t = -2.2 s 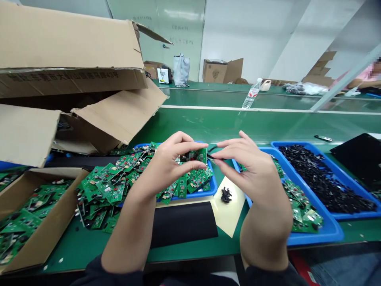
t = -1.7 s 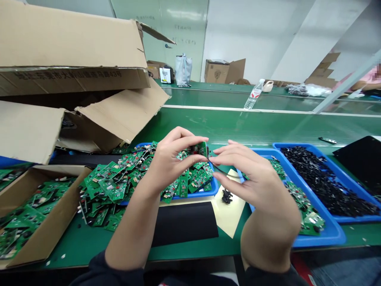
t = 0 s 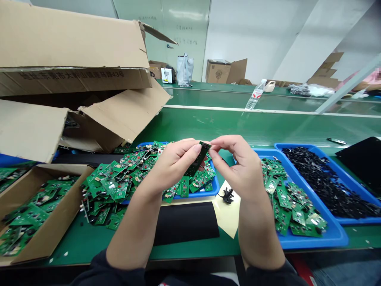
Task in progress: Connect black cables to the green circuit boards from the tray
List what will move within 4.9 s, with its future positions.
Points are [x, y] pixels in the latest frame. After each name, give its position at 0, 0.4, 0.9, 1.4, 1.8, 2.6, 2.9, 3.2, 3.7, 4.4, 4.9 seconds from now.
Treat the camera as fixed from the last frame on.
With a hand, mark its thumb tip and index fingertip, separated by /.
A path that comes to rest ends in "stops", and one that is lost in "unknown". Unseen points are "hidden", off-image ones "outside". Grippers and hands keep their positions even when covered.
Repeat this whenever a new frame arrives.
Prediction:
green circuit board: [198, 157] [201, 157] [199, 159] [204, 152] [204, 149] [206, 151] [205, 147] [208, 148] [206, 146] [207, 147] [207, 151]
black flat cable strip: [217, 183] [218, 172] [221, 155] [225, 154] [224, 154] [223, 161] [228, 145] [223, 172] [220, 177] [213, 147] [210, 147]
left hand: [205, 148]/[212, 161] [207, 144]/[207, 162] [207, 152]/[203, 173] [208, 159]/[213, 144] [211, 156]/[211, 141] [215, 160]/[216, 145] [213, 156]/[215, 139] [211, 154]/[216, 139] [208, 151]/[212, 137] [212, 158]/[216, 134] [210, 151]/[218, 142]
right hand: [214, 152]/[210, 146] [220, 148]/[214, 145] [221, 150]/[226, 126] [220, 155]/[214, 155] [219, 155]/[213, 156] [220, 164]/[213, 163] [246, 165]/[239, 156] [224, 156]/[217, 157] [213, 154]/[206, 144] [213, 153]/[211, 152] [213, 152]/[210, 158]

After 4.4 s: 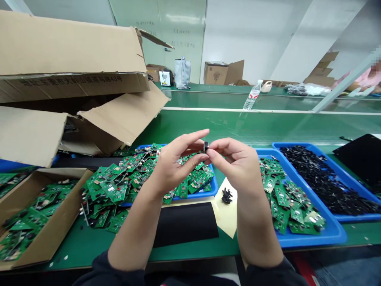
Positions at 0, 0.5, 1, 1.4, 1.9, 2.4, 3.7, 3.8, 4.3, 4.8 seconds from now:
green circuit board: [202, 149] [203, 152] [195, 150] [200, 154] hidden hidden hidden hidden hidden hidden
black flat cable strip: [208, 148] [205, 148] [222, 146] [222, 155] [245, 157] [288, 178] [199, 165] [198, 165] [210, 165] [221, 170]
green circuit board: hidden hidden hidden hidden hidden hidden [182, 145] [182, 145] [181, 145] [196, 157]
left hand: [208, 159]/[210, 135] [205, 152]/[213, 143] [193, 140]/[194, 130] [198, 143]/[196, 140] [193, 165]/[189, 156] [185, 159]/[182, 161] [203, 149]/[197, 142] [203, 149]/[196, 141] [197, 139]/[194, 138] [204, 148]/[207, 153]
right hand: [208, 154]/[207, 153] [209, 153]/[206, 159] [215, 154]/[219, 141] [207, 159]/[217, 139] [235, 164]/[243, 152] [278, 174]/[284, 168] [212, 145]/[204, 136] [212, 143]/[207, 129] [207, 152]/[205, 157] [216, 157]/[213, 162]

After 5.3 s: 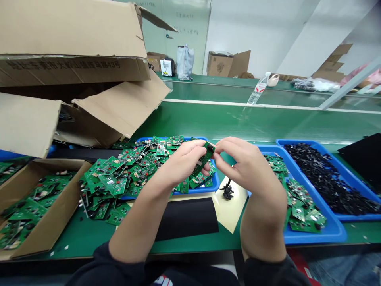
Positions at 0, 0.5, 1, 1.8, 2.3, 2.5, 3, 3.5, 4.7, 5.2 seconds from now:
black flat cable strip: [228, 175] [227, 175] [225, 174] [229, 174] [227, 161] [225, 163] [228, 129] [232, 121] [240, 175] [231, 166]
green circuit board: [204, 157] [203, 158] [202, 158] [204, 157] [208, 156] [210, 155] [207, 148] [212, 145] [209, 141] [212, 144]
left hand: [208, 151]/[211, 160] [208, 151]/[208, 160] [209, 150]/[210, 159] [211, 147]/[211, 158] [215, 146]/[211, 160] [216, 146]/[211, 161] [211, 140]/[212, 155] [218, 151]/[224, 139] [212, 150]/[218, 127] [215, 149]/[226, 136]
right hand: [218, 154]/[216, 162] [217, 154]/[215, 161] [217, 153]/[215, 160] [219, 153]/[217, 160] [224, 148]/[222, 153] [224, 147]/[219, 149] [249, 136]/[253, 110] [226, 144]/[223, 148] [217, 151]/[215, 166] [219, 143]/[217, 152]

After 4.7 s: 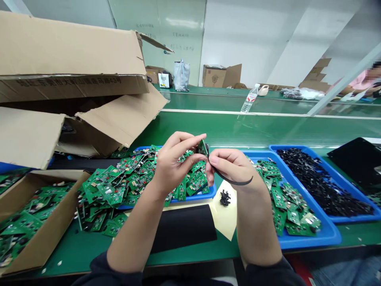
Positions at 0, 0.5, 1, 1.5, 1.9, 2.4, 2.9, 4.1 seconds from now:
black flat cable strip: [230, 180] [223, 172] [217, 164] [215, 150] [222, 153] [217, 150] [226, 174] [229, 176]
green circuit board: [202, 149] [205, 153] [204, 158] [202, 162] [203, 161] [201, 157] [200, 147] [207, 156]
left hand: [205, 157]/[209, 137] [207, 157]/[218, 144] [207, 148]/[215, 141] [210, 153]/[211, 158] [210, 156]/[205, 168] [212, 167]/[212, 154] [203, 154]/[212, 148] [211, 169]/[214, 150]
right hand: [209, 159]/[208, 172] [211, 151]/[210, 159] [216, 150]/[210, 151] [220, 147]/[209, 148] [221, 150]/[211, 150] [225, 157]/[210, 143] [228, 143]/[218, 154] [213, 160]/[213, 173]

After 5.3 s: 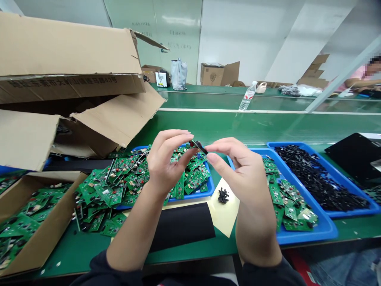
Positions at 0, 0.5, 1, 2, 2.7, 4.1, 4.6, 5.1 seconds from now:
black flat cable strip: [204, 150] [213, 164] [203, 156] [208, 138] hidden [199, 136] [192, 138] [188, 158]
green circuit board: [196, 147] [200, 149] [200, 155] [193, 150] hidden hidden hidden hidden
green circuit board: hidden hidden hidden hidden hidden [194, 154] [187, 158] [176, 144]
left hand: [198, 151]/[194, 138] [206, 160]/[202, 143] [203, 155]/[206, 144] [192, 141]/[188, 137] [206, 153]/[202, 143] [194, 154]/[193, 151] [197, 161]/[190, 171] [193, 150]/[187, 145]
right hand: [211, 156]/[207, 153] [208, 156]/[209, 158] [206, 151]/[204, 154] [200, 175]/[211, 131] [255, 172]/[278, 155] [192, 160]/[208, 131] [196, 159]/[198, 130] [197, 151]/[190, 148]

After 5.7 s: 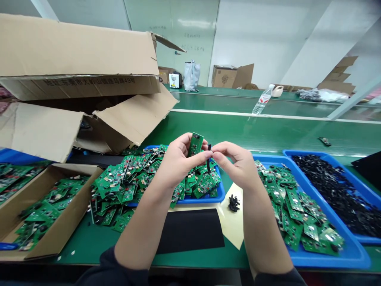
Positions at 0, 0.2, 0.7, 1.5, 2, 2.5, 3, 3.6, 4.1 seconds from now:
black flat cable strip: [208, 160] [209, 160] [222, 150] [215, 153] [215, 152] [222, 155] [221, 140] [222, 138] [231, 140]
green circuit board: [195, 146] [194, 145] [191, 148] [205, 161] [208, 161] [211, 164] [206, 156] [212, 152] [215, 153]
left hand: [215, 154]/[205, 148] [216, 152]/[204, 146] [205, 144]/[204, 145] [212, 152]/[222, 156] [134, 162]/[141, 162] [223, 155]/[218, 170] [211, 146]/[205, 163] [216, 155]/[219, 168] [219, 162]/[228, 149]
right hand: [213, 154]/[209, 156] [208, 158]/[205, 161] [226, 157]/[222, 165] [218, 159]/[216, 167] [222, 157]/[220, 164] [226, 157]/[220, 159] [231, 152]/[235, 129] [222, 152]/[220, 149] [227, 152]/[224, 156]

